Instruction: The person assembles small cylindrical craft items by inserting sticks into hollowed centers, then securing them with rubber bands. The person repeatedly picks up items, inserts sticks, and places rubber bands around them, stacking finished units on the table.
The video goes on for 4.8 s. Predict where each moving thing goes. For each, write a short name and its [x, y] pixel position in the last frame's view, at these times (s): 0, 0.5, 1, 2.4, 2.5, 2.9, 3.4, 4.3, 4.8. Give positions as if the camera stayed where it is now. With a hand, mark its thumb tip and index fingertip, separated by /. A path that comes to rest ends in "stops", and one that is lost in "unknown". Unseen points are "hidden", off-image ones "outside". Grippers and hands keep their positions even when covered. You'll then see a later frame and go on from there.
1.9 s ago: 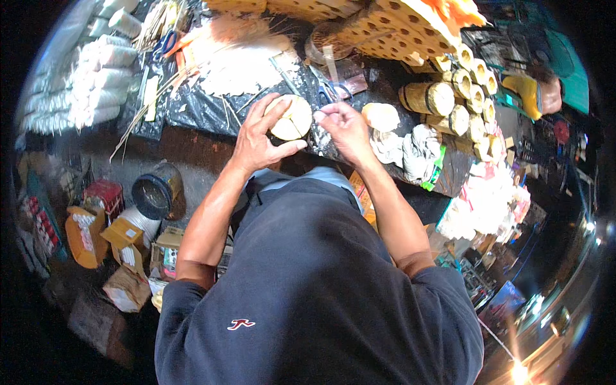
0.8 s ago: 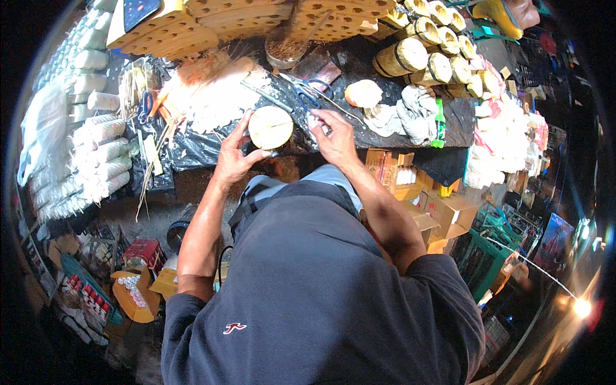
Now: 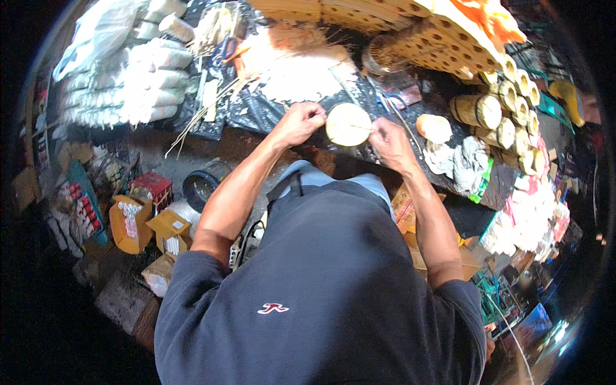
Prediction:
flat metal scraper plate: [401, 90] [401, 90] [401, 90] [422, 88] [429, 91] [410, 140] [371, 159] [375, 155] [424, 129]
left hand: [322, 119]/[320, 122] [270, 121]/[267, 124] [339, 158]/[339, 105] [351, 144]/[328, 100] [346, 142]/[331, 96] [353, 145]/[326, 96] [356, 145]/[332, 100] [356, 146]/[335, 100] [369, 139]/[324, 103]
right hand: [374, 132]/[375, 134] [372, 160]/[371, 154] [401, 194]/[402, 193] [432, 91]/[434, 83] [440, 97]/[444, 87] [417, 137]/[419, 116] [379, 159]/[374, 146] [381, 154]/[378, 137] [439, 139]/[445, 120]

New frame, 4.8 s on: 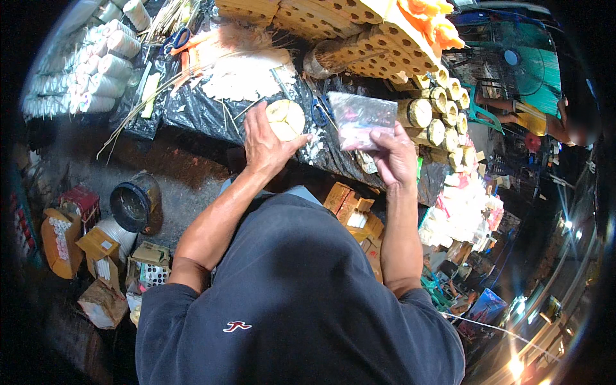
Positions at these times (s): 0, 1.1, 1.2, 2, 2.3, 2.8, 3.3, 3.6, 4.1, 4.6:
flat metal scraper plate: [362, 121] [326, 134] [326, 136] [324, 129] [326, 125] [326, 126] [327, 128] [331, 141] stops
left hand: [304, 137]/[263, 100] [292, 130]/[273, 93] [291, 131]/[273, 93] [290, 128]/[272, 90] [287, 126]/[268, 91] [304, 150]/[310, 129] [299, 157]/[305, 134] [302, 162]/[308, 135] [302, 165]/[304, 135] [302, 168]/[314, 141]
right hand: [375, 132]/[380, 115] [317, 140]/[322, 133] [317, 141]/[321, 135] [313, 137]/[319, 133] [315, 132]/[321, 131] [317, 133]/[317, 126] [313, 138]/[311, 123] [338, 101]/[322, 112] [292, 93]/[293, 96] [310, 79]/[308, 78]

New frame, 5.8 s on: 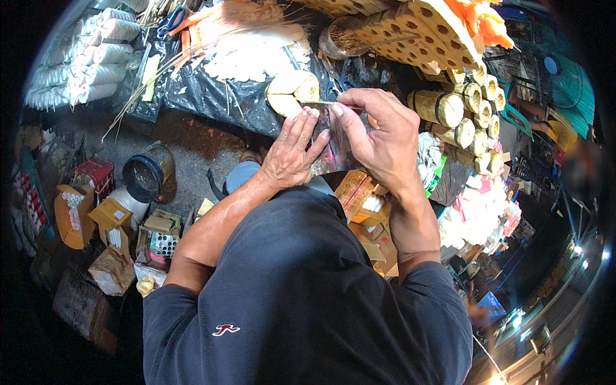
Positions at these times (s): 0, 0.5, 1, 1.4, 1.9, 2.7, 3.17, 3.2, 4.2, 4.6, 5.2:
yellow banded cylindrical mold: [292, 93] [292, 93] [292, 93] [292, 93] [292, 93] [292, 93] [291, 93] [292, 93] [273, 91] [285, 107] [267, 98]
flat metal scraper plate: [332, 142] [341, 150] [344, 149] [347, 147] [350, 145] [191, 93] stops
thin wick stick: [319, 102] hidden hidden hidden hidden hidden hidden hidden hidden [309, 133] [311, 128]
left hand: [313, 158]/[328, 129] [314, 157]/[326, 130] [317, 157]/[330, 130] [317, 158]/[332, 131] [329, 167]/[343, 146] [195, 115]/[199, 89] [278, 129]/[264, 71] [284, 129]/[273, 69] [230, 67]/[272, 59] [239, 72]/[279, 64] [250, 80]/[278, 74]
right hand: [343, 108]/[344, 100] [313, 100]/[315, 93] [310, 98]/[316, 92] [312, 97]/[314, 89] [310, 93]/[314, 89] [298, 125]/[329, 73] [278, 120]/[318, 75] [280, 122]/[317, 77] [295, 147]/[307, 118] [316, 142]/[318, 129] [313, 126]/[327, 110]

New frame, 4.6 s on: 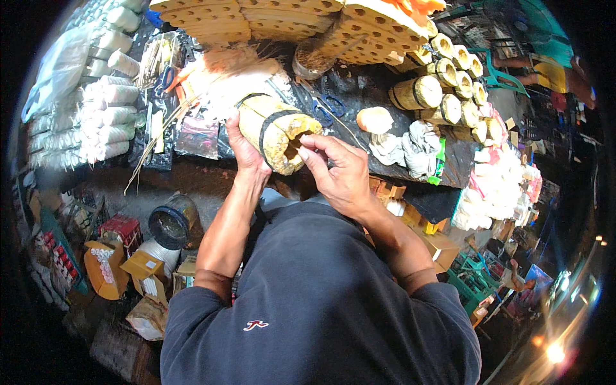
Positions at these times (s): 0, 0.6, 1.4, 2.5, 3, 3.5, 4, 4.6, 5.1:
yellow banded cylindrical mold: [277, 132] [263, 128] [281, 135] [290, 150] [286, 152] [252, 134] [262, 136] stops
left hand: [231, 112]/[263, 97] [243, 116]/[264, 106] [231, 120]/[257, 103] [302, 160]/[261, 129] [294, 158]/[253, 128] [279, 151]/[256, 129] [279, 156]/[242, 120] [261, 136]/[242, 109] [259, 131]/[259, 112]
right hand: [304, 152]/[303, 141] [293, 138]/[298, 121] [322, 148]/[330, 131] [331, 148]/[322, 134] [322, 153]/[316, 140] [316, 166]/[312, 167] [272, 160]/[274, 145] [264, 125]/[268, 119] [307, 123]/[310, 121]

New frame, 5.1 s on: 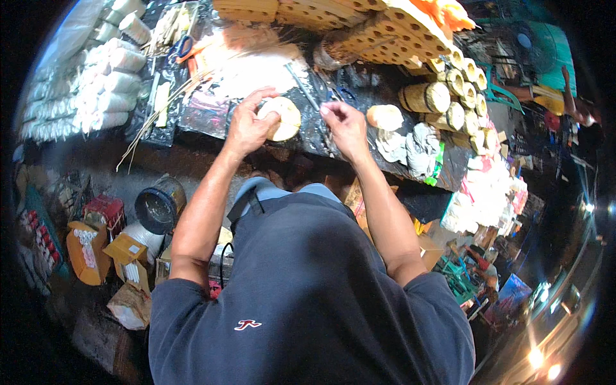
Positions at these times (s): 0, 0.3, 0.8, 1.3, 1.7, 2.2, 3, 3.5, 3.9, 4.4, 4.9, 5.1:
small wax-coated cup: [384, 117] [384, 117] [384, 117] [384, 117] [384, 117] [384, 117] [369, 127] [370, 130] [341, 145] [312, 142] [333, 139] [360, 133]
left hand: [276, 113]/[278, 94] [277, 108]/[284, 96] [265, 109]/[272, 96] [265, 115]/[267, 102] [272, 113]/[275, 99] [271, 114]/[275, 99] [263, 114]/[268, 100] [268, 113]/[271, 99] [273, 110]/[280, 99] [280, 109]/[287, 99] [283, 113]/[286, 101] [271, 115]/[271, 99]
right hand: [324, 112]/[326, 111] [343, 162]/[349, 146] [330, 152]/[338, 128] [327, 151]/[331, 130] [329, 150]/[333, 137] [359, 149]/[375, 142] [354, 138]/[384, 109] [347, 135]/[377, 115] [333, 162]/[338, 117] [319, 156]/[314, 114] [330, 154]/[341, 110] [349, 139]/[377, 116]

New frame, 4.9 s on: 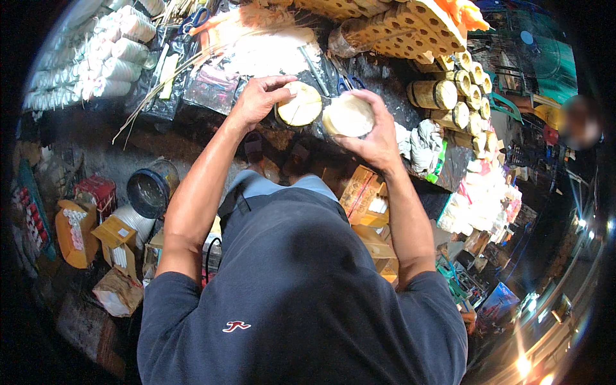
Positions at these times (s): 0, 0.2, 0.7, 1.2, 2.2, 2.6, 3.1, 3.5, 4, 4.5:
small wax-coated cup: [348, 116] [371, 117] [386, 103] [387, 102] [392, 90] stops
left hand: [293, 92]/[296, 81] [280, 94]/[280, 79] [282, 102]/[277, 89] [288, 97]/[274, 84] [288, 99]/[279, 87] [287, 93]/[277, 82] [282, 94]/[279, 89] [285, 93]/[280, 88] [286, 93]/[282, 88] [263, 91]/[265, 90]
right hand: [339, 135]/[354, 92] [357, 125]/[385, 105] [371, 104]/[400, 101] [372, 102]/[402, 98] [378, 106]/[412, 107] [279, 131]/[300, 83] [282, 132]/[288, 98] [283, 133]/[297, 101] [282, 135]/[291, 108] [285, 138]/[298, 110]

